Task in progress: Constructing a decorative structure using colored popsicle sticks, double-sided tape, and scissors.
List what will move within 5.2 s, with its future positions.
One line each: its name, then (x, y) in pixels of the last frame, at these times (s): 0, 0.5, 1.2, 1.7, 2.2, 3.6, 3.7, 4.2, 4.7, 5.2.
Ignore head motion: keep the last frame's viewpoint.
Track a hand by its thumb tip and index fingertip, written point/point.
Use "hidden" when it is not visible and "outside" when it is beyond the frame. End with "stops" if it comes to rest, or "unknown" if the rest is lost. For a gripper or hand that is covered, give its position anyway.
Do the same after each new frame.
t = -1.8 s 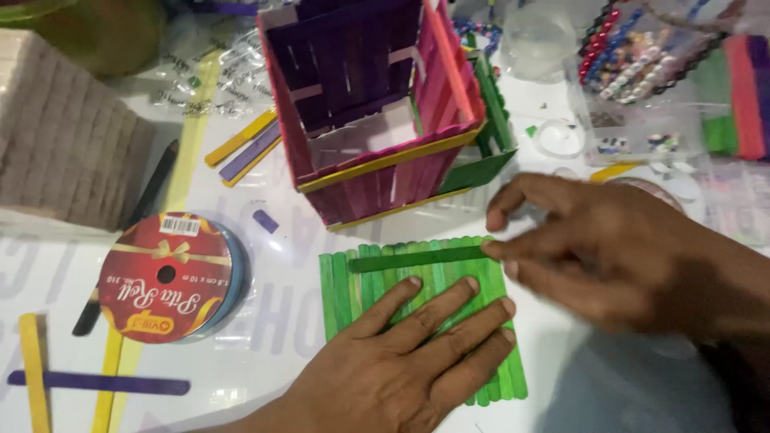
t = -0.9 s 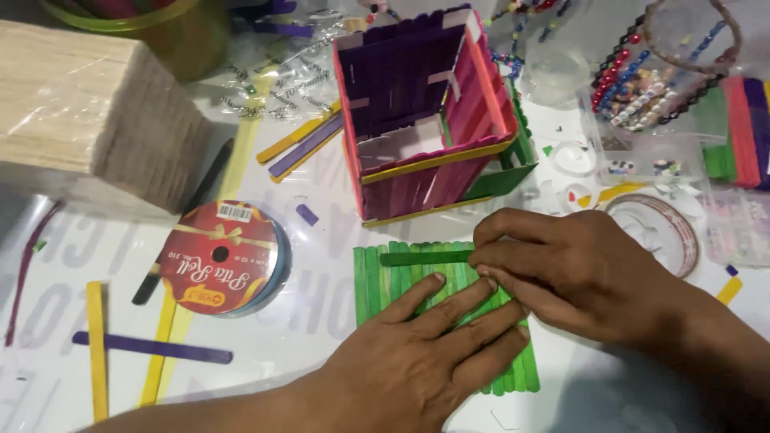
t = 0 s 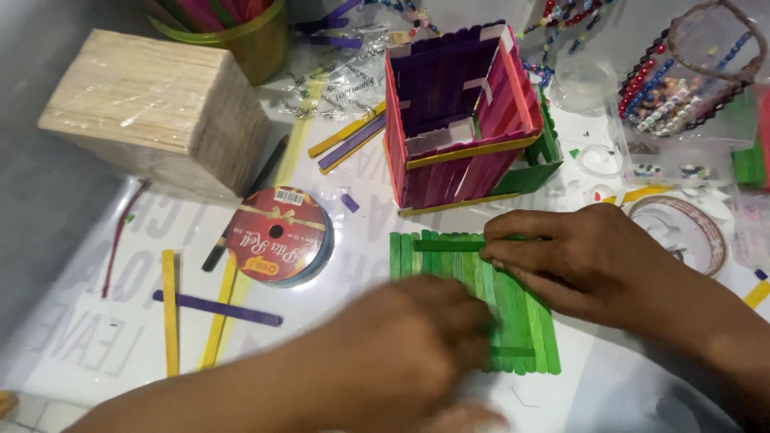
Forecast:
green popsicle stick panel: (473, 302) (473, 302) (473, 302) (473, 302) (472, 302) (449, 358) (442, 360) (436, 376) (448, 382) (447, 369)
dark green popsicle stick: (472, 247) (469, 247) (470, 245) (470, 245) (472, 242) (470, 299) (467, 302) (471, 319) (475, 320) (467, 302)
left hand: (505, 421)/(463, 367) (354, 270)/(357, 264) (382, 265)/(363, 261) (390, 260)/(406, 251) (378, 261)/(393, 261) (475, 316)/(469, 310) (468, 325)/(459, 319) (465, 330)/(443, 336) (473, 324)/(434, 340) (472, 305)/(455, 316)
right hand: (507, 266)/(484, 255) (494, 265)/(481, 256) (488, 264)/(483, 257) (495, 266)/(481, 257) (536, 275)/(495, 261) (515, 315)/(509, 279) (505, 319)/(499, 280) (490, 326)/(490, 315) (482, 335)/(484, 335) (485, 321)/(503, 334)

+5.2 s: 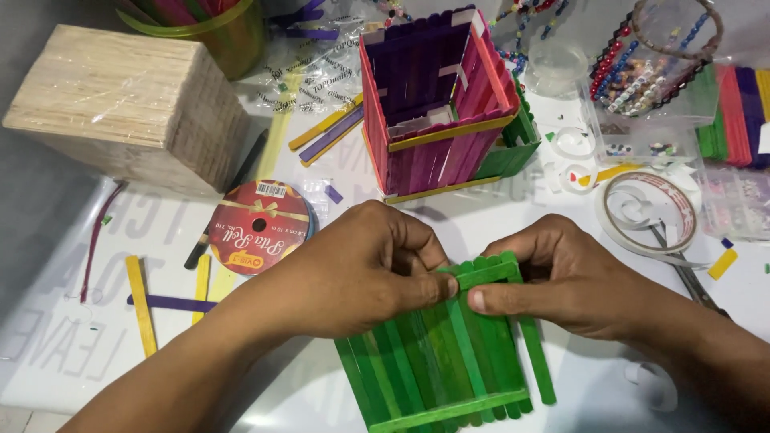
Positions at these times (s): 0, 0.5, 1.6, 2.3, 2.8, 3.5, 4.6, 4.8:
green popsicle stick panel: (436, 351) (435, 347) (439, 337) (419, 318) (422, 324) (428, 325) stops
dark green popsicle stick: (452, 285) (450, 283) (442, 277) (397, 261) (402, 264) hidden hidden hidden
left hand: (457, 286)/(441, 299) (451, 286)/(445, 297) (448, 283)/(429, 287) (402, 275)/(385, 251) (419, 286)/(434, 225) (420, 278)/(441, 229) (422, 279)/(447, 231) (421, 281)/(448, 231)
right hand: (471, 302)/(489, 314) (466, 301)/(488, 309) (469, 285)/(525, 287) (529, 315)/(540, 288) (536, 334)/(546, 293) (527, 309)/(490, 296) (528, 331)/(539, 304) (529, 332)/(544, 298)

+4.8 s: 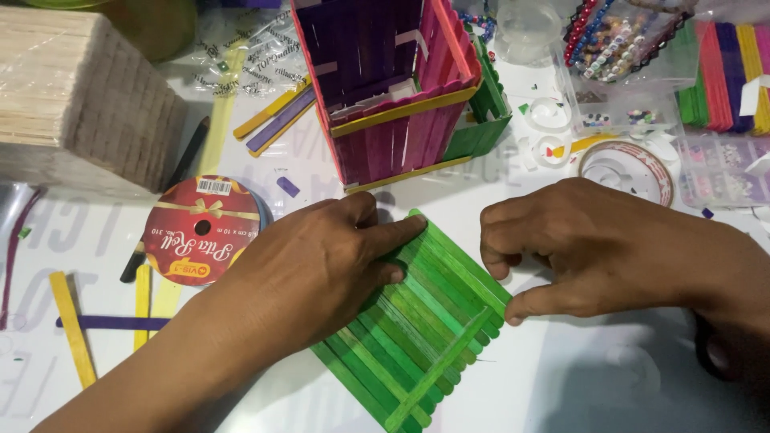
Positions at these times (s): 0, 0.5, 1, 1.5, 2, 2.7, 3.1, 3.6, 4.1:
green popsicle stick panel: (404, 320) (416, 328) (422, 324) (422, 325) (431, 333) (449, 342) (442, 349) (436, 353) (540, 321)
dark green popsicle stick: hidden hidden hidden hidden (404, 261) (428, 270) hidden hidden hidden
left hand: (393, 274)/(420, 219) (412, 282)/(399, 249) (407, 272)/(408, 249) (410, 281)/(421, 207) (419, 325)/(401, 254) (468, 305)/(451, 264) (475, 260)/(459, 271) (464, 258)/(449, 274) (549, 335)/(525, 308)
right hand: (510, 321)/(524, 285) (469, 245)/(441, 234) (463, 241)/(430, 222) (464, 215)/(442, 206) (660, 327)/(600, 256) (496, 273)/(494, 247) (487, 284)/(485, 248) (472, 283)/(454, 234) (579, 332)/(575, 294)

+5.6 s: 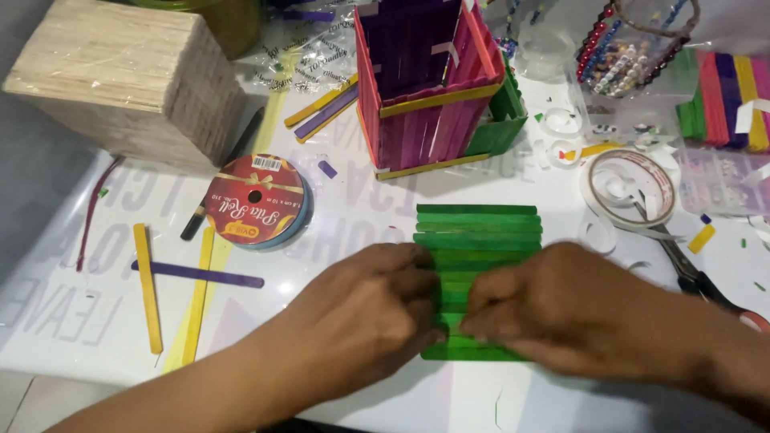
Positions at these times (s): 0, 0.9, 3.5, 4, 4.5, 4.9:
green popsicle stick panel: (479, 280) (489, 282) (438, 280) stops
left hand: (449, 329)/(405, 324) (441, 319)/(430, 265) (530, 273)/(495, 183) (565, 317)/(509, 199) (512, 286)/(476, 190) (517, 303)/(486, 200)
right hand: (486, 332)/(463, 335) (458, 225)/(435, 226) unknown

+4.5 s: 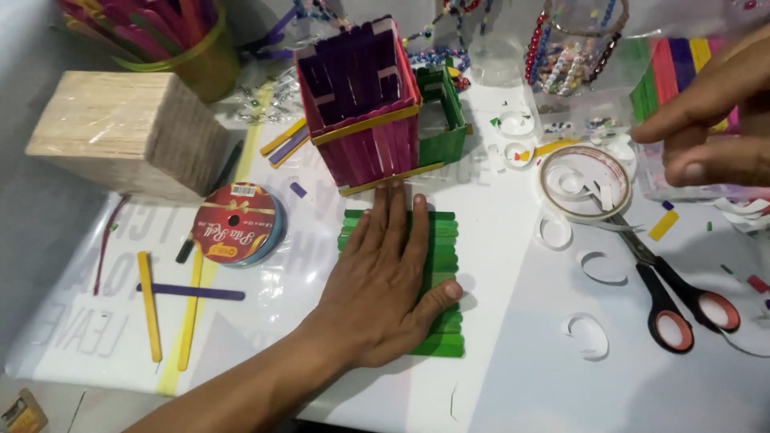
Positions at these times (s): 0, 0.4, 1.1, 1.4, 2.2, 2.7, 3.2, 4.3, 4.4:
green popsicle stick panel: (399, 280) (399, 280) (399, 280) (399, 280) (399, 280) (394, 294) (378, 321) (373, 371) (365, 376)
left hand: (458, 282)/(422, 195) (468, 297)/(433, 204) (406, 316)/(360, 219) (398, 300)/(361, 220) (401, 305)/(362, 223) outside/(369, 274) outside/(358, 326) outside/(448, 422) outside/(444, 417)
right hand: (662, 174)/(630, 129) (606, 207)/(581, 161) (436, 221)/(431, 222) (440, 215)/(448, 230) (427, 241)/(429, 222) (422, 292)/(410, 230) (395, 289)/(371, 240) (404, 252)/(390, 216) (410, 243)/(396, 208)

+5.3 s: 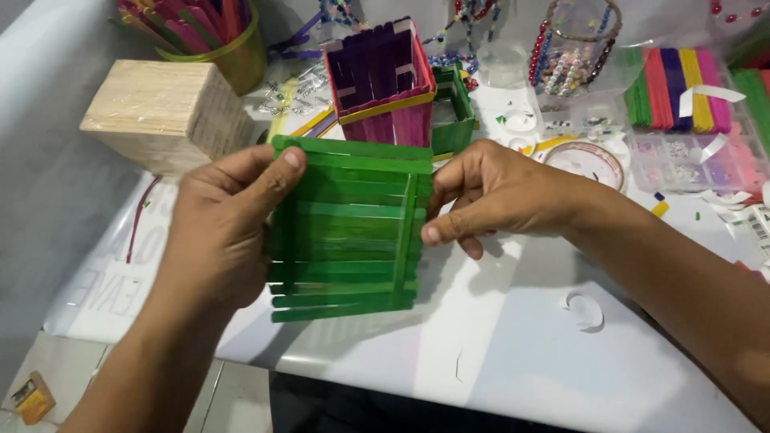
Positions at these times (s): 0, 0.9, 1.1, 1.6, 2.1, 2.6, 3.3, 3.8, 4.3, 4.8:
green popsicle stick panel: (348, 229) (406, 256) (408, 257) (403, 254) (403, 254) (399, 259) (413, 266) stops
dark green popsicle stick: (285, 223) (359, 266) (361, 268) hidden hidden hidden hidden hidden (365, 265) (365, 265)
left hand: (296, 159)/(309, 166) (346, 220)/(331, 221) (344, 237)/(321, 208) (400, 325)/(384, 244) (398, 325)/(382, 244) (426, 295)/(402, 202) (425, 273)/(428, 204) (423, 274)/(428, 216) (291, 187)/(301, 216) (106, 42)/(112, 40)
right hand: (431, 244)/(422, 235) (448, 226)/(455, 227) (452, 224)/(471, 232) (457, 294)/(478, 261) (455, 297)/(481, 256) (487, 233)/(483, 210) (561, 207)/(561, 192) (601, 143)/(613, 133) (623, 133)/(627, 124) (635, 127)/(642, 121)

